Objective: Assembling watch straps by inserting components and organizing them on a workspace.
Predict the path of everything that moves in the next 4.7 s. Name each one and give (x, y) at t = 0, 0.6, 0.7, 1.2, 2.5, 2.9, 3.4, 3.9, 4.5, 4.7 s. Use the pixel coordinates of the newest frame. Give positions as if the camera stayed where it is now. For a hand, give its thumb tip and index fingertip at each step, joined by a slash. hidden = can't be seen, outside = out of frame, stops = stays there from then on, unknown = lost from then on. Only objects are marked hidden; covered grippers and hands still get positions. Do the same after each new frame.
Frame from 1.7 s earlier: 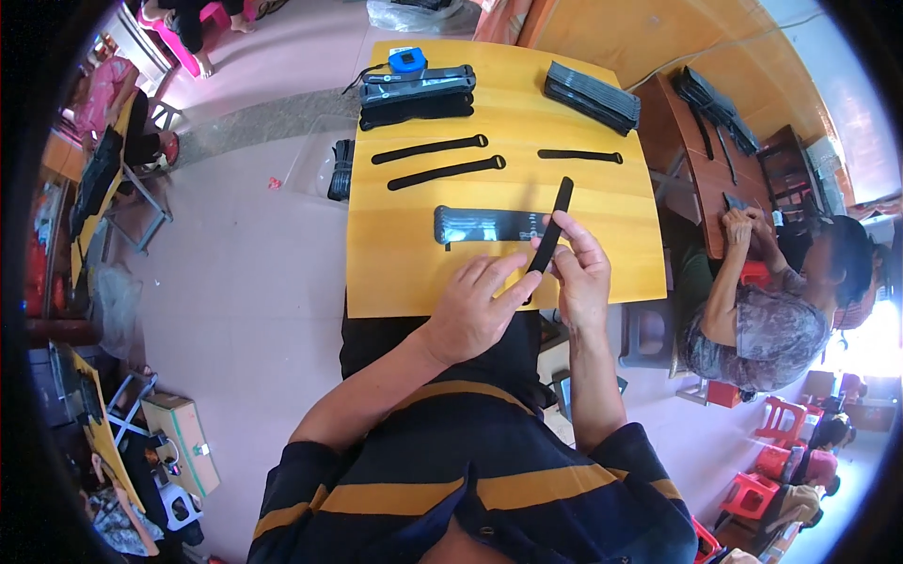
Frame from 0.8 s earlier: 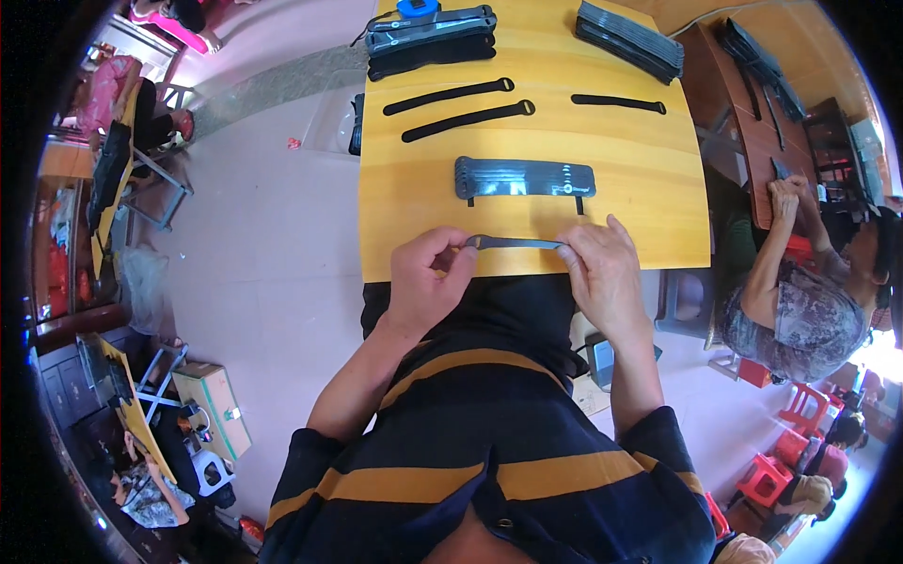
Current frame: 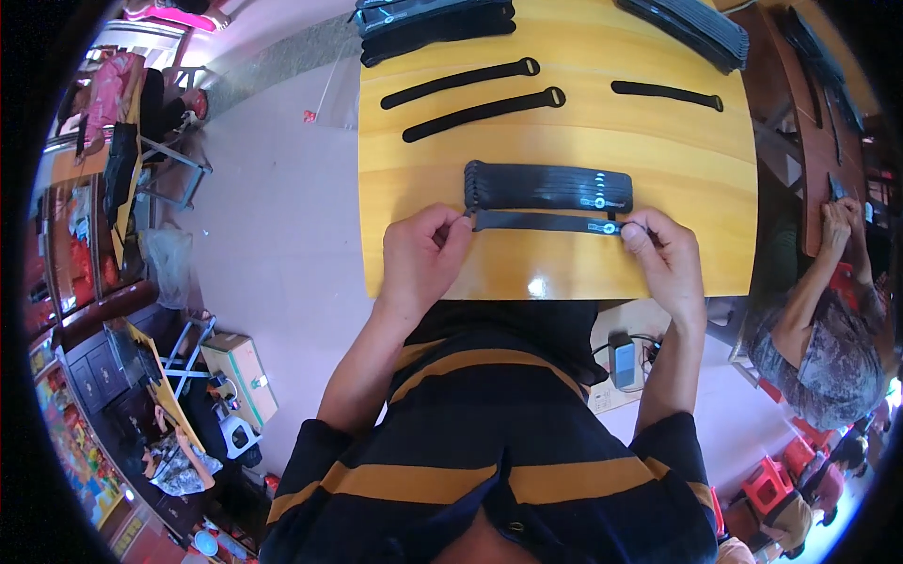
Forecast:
left hand: (464, 221)/(461, 231) (467, 220)/(461, 234) (466, 220)/(460, 234) (466, 218)/(462, 231) (467, 214)/(460, 226) (469, 213)/(462, 225) (475, 205)/(466, 213) (475, 203)/(465, 212) (499, 152)/(499, 148) (504, 158)/(500, 156)
right hand: (622, 229)/(625, 232) (630, 218)/(632, 229) (629, 218)/(631, 229) (630, 216)/(632, 229) (626, 211)/(630, 226) (624, 207)/(629, 222) (625, 198)/(632, 214) (640, 194)/(657, 182) (513, 139)/(504, 94) (557, 128)/(554, 93)

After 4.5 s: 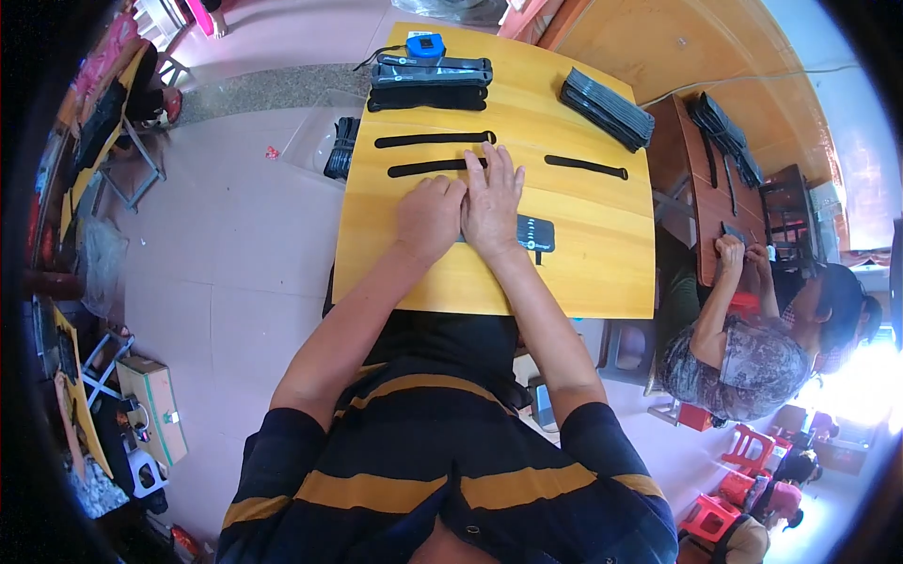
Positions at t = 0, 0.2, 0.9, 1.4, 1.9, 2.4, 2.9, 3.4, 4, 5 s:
black hook-and-loop strap: (446, 165) (446, 165) (446, 165) (446, 165) (446, 165) (449, 171) (404, 190) (370, 194) (475, 236) (485, 271)
left hand: (458, 198)/(458, 194) (460, 203)/(457, 201) (526, 197)/(527, 190) (497, 204)/(498, 193) (458, 193)/(465, 176) (434, 185)/(426, 169) (371, 198)/(371, 188) (358, 214)/(363, 196) (445, 277)/(450, 270) (430, 260)/(428, 265)
right hand: (467, 191)/(469, 154) (503, 186)/(505, 158) (544, 196)/(546, 172) (548, 196)/(553, 171) (556, 197)/(563, 177) (568, 196)/(573, 181) (531, 221)/(530, 208) (468, 233)/(457, 227) (484, 245)/(455, 220) (506, 279)/(509, 272)

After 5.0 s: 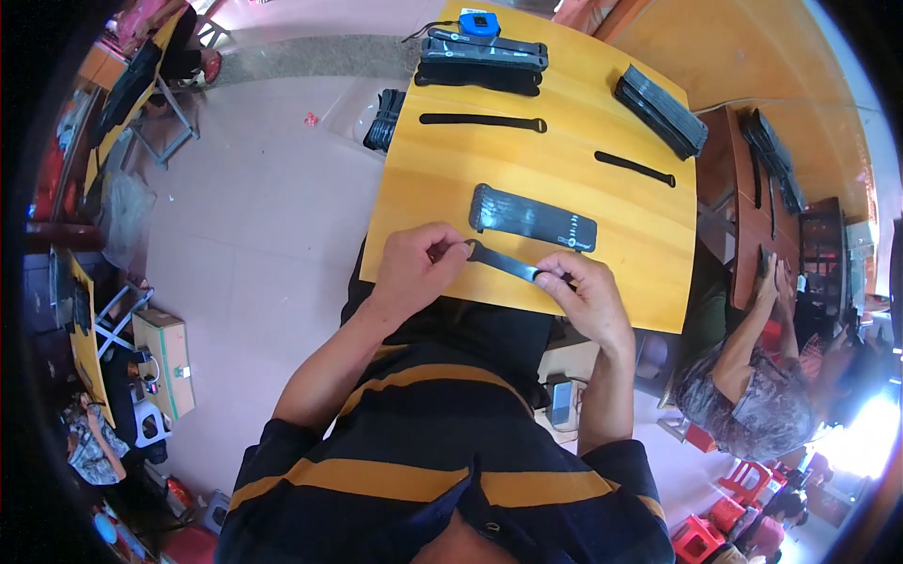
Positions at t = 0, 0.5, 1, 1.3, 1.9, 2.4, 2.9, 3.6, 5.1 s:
black hook-and-loop strap: (519, 268) (527, 250) (532, 242) (530, 241) (529, 242) (526, 243) (526, 244) (524, 245) (530, 236)
left hand: (464, 249)/(460, 254) (459, 239)/(455, 245) (461, 234)/(454, 241) (460, 234)/(450, 242) (461, 234)/(453, 242) (457, 232)/(450, 238) (459, 234)/(450, 240) (458, 233)/(450, 240) (524, 194)/(533, 180)
right hand: (540, 278)/(544, 271) (574, 272)/(578, 273) (585, 264)/(585, 261) (583, 262)/(584, 263) (584, 259)/(586, 267) (583, 259)/(586, 268) (582, 256)/(588, 267) (581, 257)/(586, 266) (551, 196)/(563, 174)

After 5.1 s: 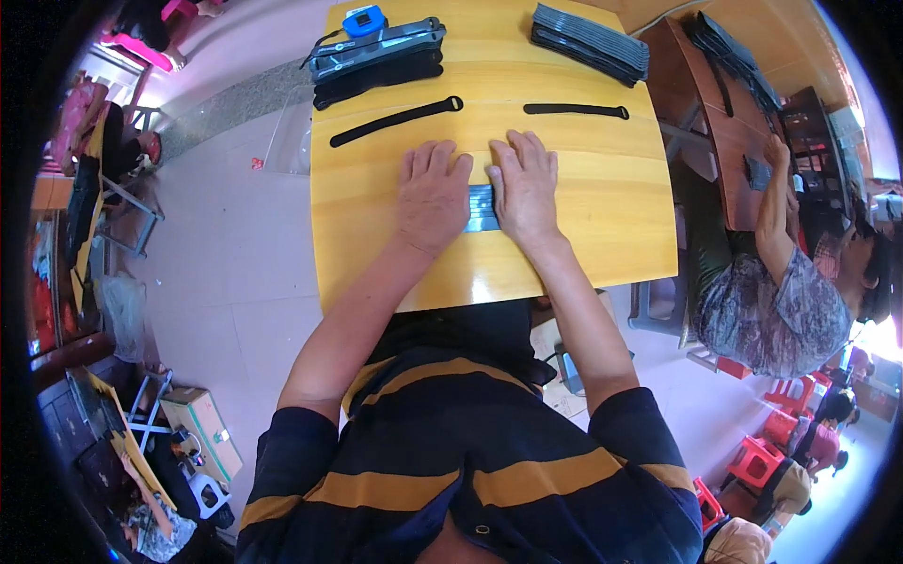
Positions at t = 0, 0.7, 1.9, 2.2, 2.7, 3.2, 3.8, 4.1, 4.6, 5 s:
black hook-and-loop strap: (397, 118) (397, 118) (397, 118) (397, 118) (395, 120) (403, 112) (407, 137) (389, 139) (403, 161) (343, 168)
left hand: (462, 179)/(466, 161) (412, 182)/(411, 158) (417, 174)/(412, 156) (425, 177)/(414, 158) (427, 175)/(416, 159) (429, 175)/(417, 160) (428, 175)/(417, 158) (419, 168)/(403, 132) (403, 171)/(395, 161) (339, 177)/(327, 178)
right hand: (492, 170)/(499, 143) (519, 169)/(519, 149) (546, 158)/(558, 138) (530, 144)/(540, 120) (456, 112)/(455, 101) (470, 119)/(461, 110) (478, 132)/(468, 123) (448, 95)/(441, 79) unknown

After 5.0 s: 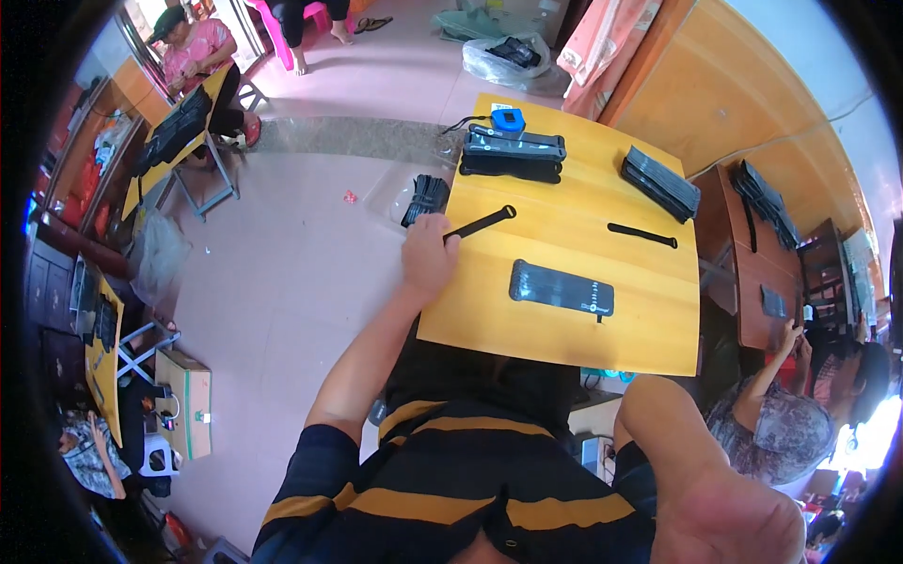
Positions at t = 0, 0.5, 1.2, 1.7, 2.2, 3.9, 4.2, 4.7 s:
black hook-and-loop strap: (470, 228) (456, 234) (558, 285) (556, 320) (553, 322) (555, 312) stops
left hand: (457, 235)/(447, 232) (444, 252)/(438, 257) (550, 336)/(549, 320) (513, 287)/(510, 281) (498, 304)/(494, 311) stops

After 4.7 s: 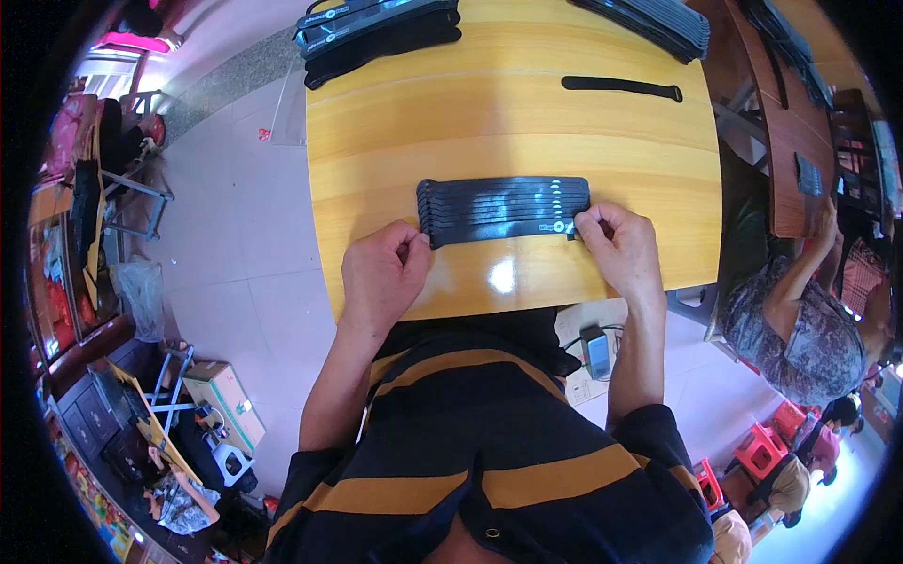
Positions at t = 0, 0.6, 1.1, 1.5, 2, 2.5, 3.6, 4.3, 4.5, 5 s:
left hand: (422, 238)/(415, 249) (424, 236)/(415, 247) (425, 232)/(416, 246) (425, 231)/(415, 244) (407, 226)/(406, 232) (495, 157)/(478, 115) (443, 165)/(421, 126) (431, 157)/(425, 126) (431, 161)/(427, 132) (427, 164)/(422, 134)
right hand: (581, 219)/(585, 229) (579, 216)/(586, 227) (579, 214)/(587, 225) (581, 214)/(596, 226) (610, 194)/(621, 189) (484, 155)/(496, 113) (586, 146)/(602, 117) (469, 145)/(479, 107) (520, 136)/(535, 102) (550, 141)/(571, 110)

